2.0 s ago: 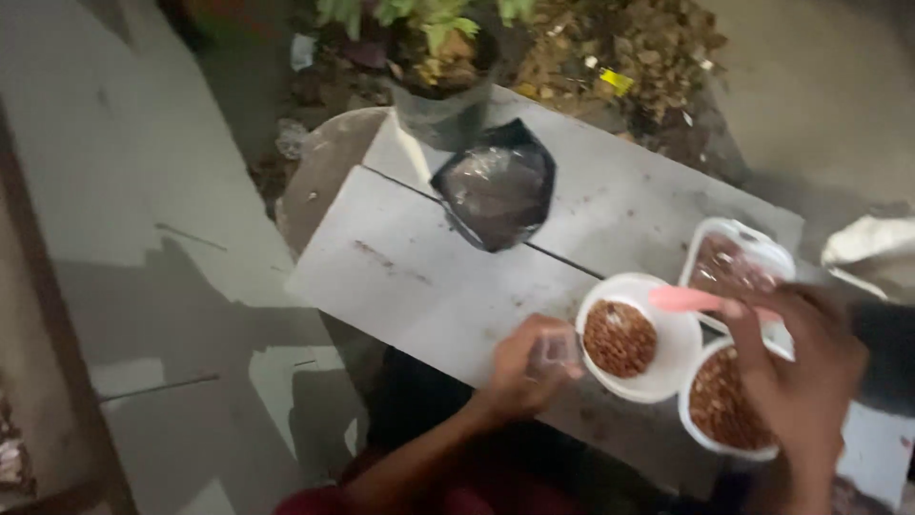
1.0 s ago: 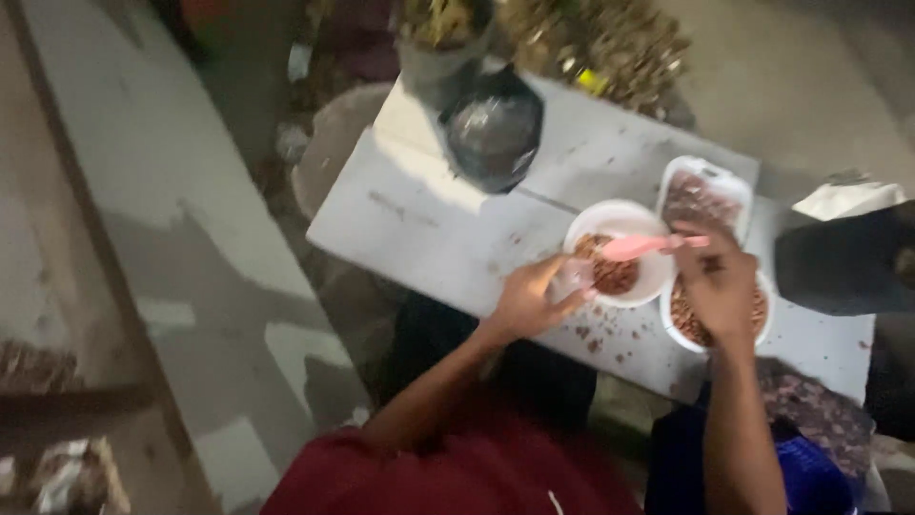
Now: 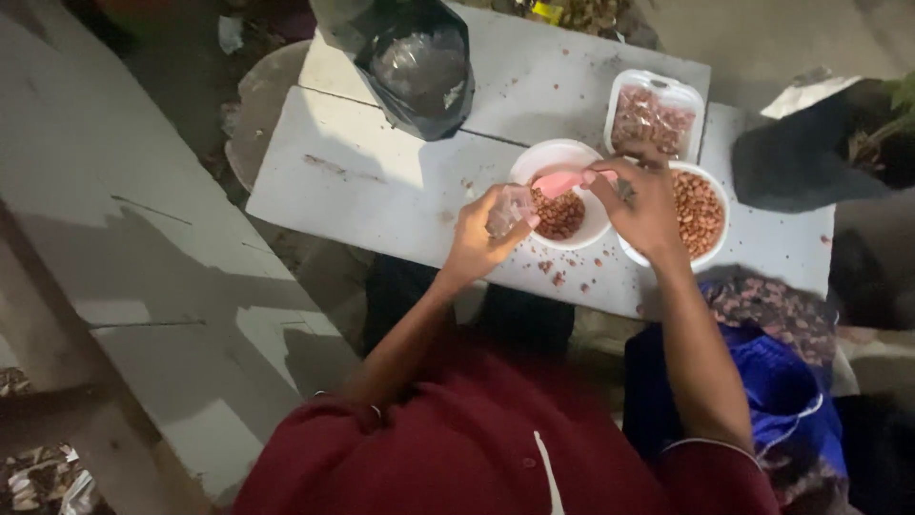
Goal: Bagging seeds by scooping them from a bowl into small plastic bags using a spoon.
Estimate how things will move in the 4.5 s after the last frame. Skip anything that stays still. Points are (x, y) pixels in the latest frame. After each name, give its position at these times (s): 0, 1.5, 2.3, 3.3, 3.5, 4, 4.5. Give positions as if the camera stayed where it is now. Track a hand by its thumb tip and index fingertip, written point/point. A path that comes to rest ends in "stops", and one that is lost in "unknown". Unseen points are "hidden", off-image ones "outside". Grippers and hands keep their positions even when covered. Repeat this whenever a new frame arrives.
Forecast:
pink plastic spoon: (573, 180) (613, 163) (625, 170) (581, 176) (572, 177) (570, 181) (584, 161)
small clear plastic bag: (510, 210) (507, 200) (537, 196) (497, 206) (503, 204) stops
left hand: (535, 223)/(526, 200) (536, 210)/(525, 191) (568, 212)/(555, 186) (527, 213)/(516, 190) (530, 216)/(518, 195) stops
right hand: (589, 171)/(593, 169) (636, 143)/(626, 158) (653, 147)/(637, 171) (603, 157)/(596, 170) (590, 161)/(592, 172) (582, 179)/(587, 170) (605, 152)/(601, 151)

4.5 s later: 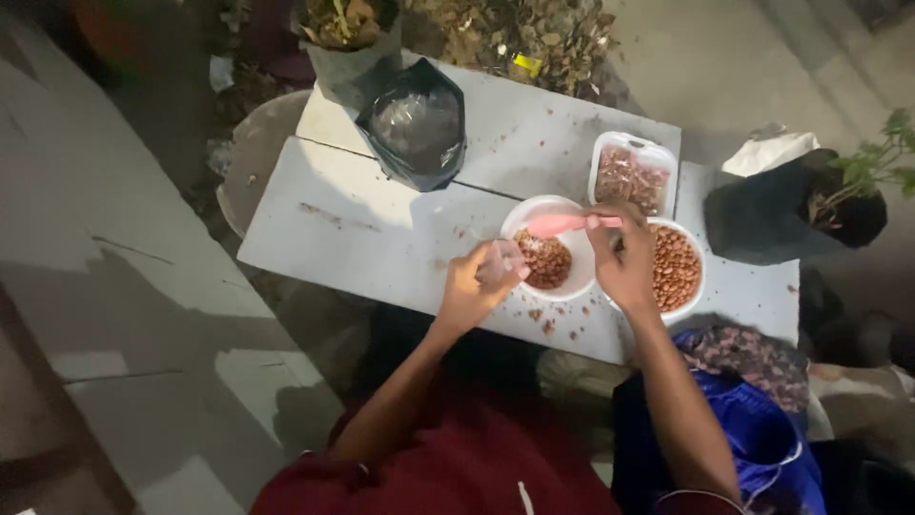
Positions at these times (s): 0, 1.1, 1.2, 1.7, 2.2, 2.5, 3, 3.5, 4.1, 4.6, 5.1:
pink plastic spoon: (572, 223) (553, 248) (560, 243) (590, 222) (594, 220) (591, 221) (595, 223) (584, 226) (568, 238) (574, 229) (571, 238)
right hand: (591, 216)/(588, 214) (565, 234)/(568, 239) (574, 232)/(572, 241) (611, 211)/(605, 217) (614, 207)/(607, 224) (610, 209)/(601, 223) (609, 209)/(607, 231) (599, 216)/(593, 226) (580, 224)/(585, 234) (592, 221)/(595, 232) (597, 211)/(583, 234)

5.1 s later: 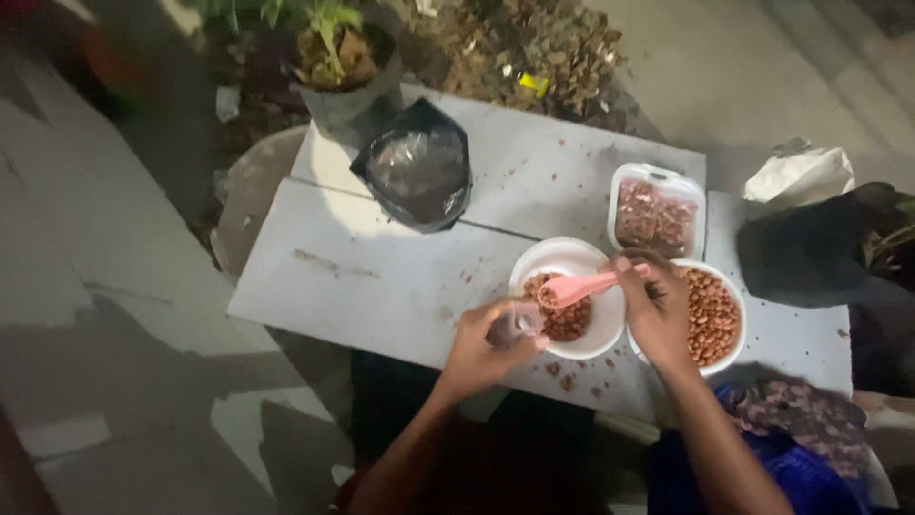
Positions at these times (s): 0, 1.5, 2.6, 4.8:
pink plastic spoon: (590, 283) (598, 279) (644, 265) (762, 254)
small clear plastic bag: (515, 323) (517, 316) (511, 319) (568, 214)
left hand: (545, 342)/(539, 315) (548, 330)/(542, 302) (537, 332)/(530, 308) (594, 236)/(597, 196)
right hand: (620, 253)/(604, 279) (626, 252)/(608, 268) (685, 244)/(655, 259) (830, 241)/(801, 255)

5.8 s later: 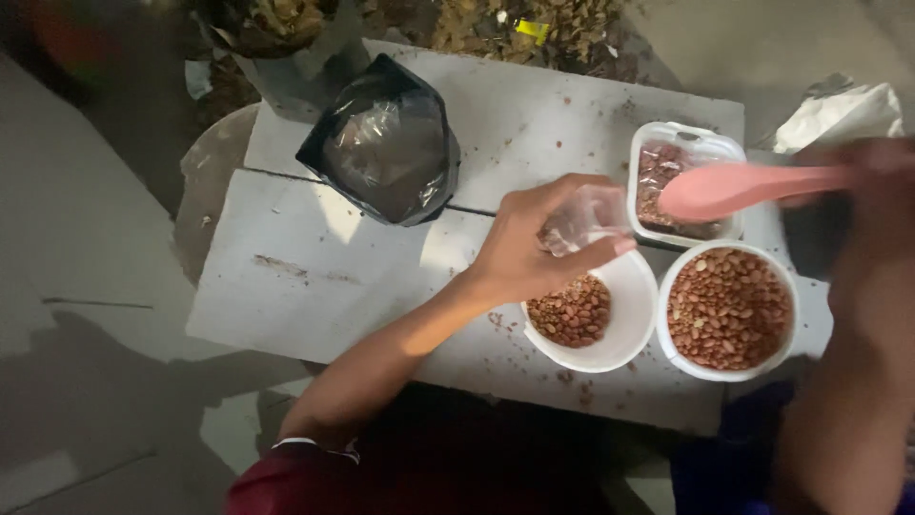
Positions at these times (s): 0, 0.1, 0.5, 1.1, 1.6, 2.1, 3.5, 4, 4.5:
pink plastic spoon: (758, 183) (723, 220) (621, 271) (699, 225) (725, 203) (729, 225) (735, 189) (576, 287) (576, 287)
small clear plastic bag: (585, 220) (581, 214) (597, 226) (585, 215) (589, 234) (582, 206) (594, 224) (550, 180) (561, 185)
left hand: (628, 246)/(621, 193) (623, 237)/(617, 189) (626, 245)/(619, 193) (622, 236)/(616, 191) (636, 264)/(637, 215) (621, 234)/(612, 186) (631, 255)/(624, 229) (576, 189)/(585, 164) (571, 186)/(577, 156)
right hand: (850, 165)/(814, 184) (778, 172)/(752, 200) (625, 268)/(626, 261) (712, 181)/(717, 203) (792, 166)/(764, 194) (765, 192)/(704, 233) (797, 173)/(760, 214) (678, 446)/(620, 449) unknown

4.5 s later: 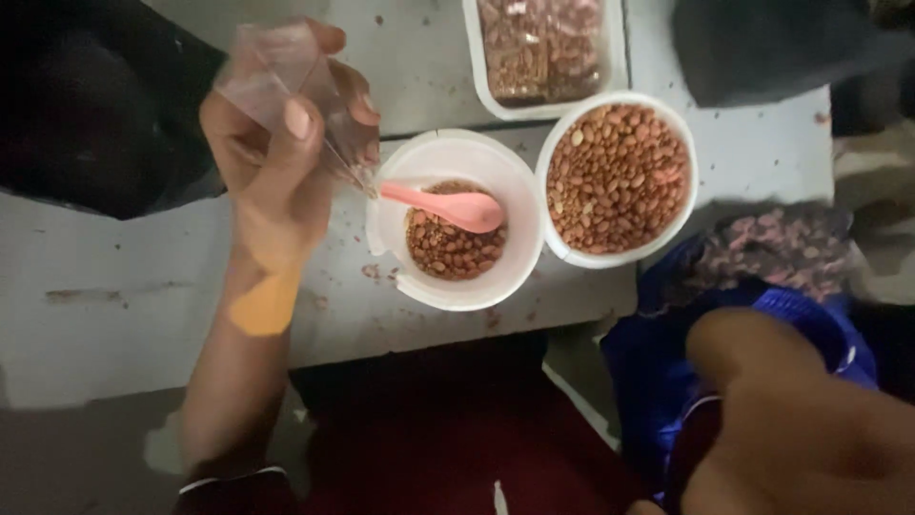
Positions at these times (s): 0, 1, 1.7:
small clear plastic bag: (293, 100) (398, 65) (319, 120)
left hand: (293, 102)/(310, 43) (405, 144)/(374, 94) (362, 121)/(365, 96)

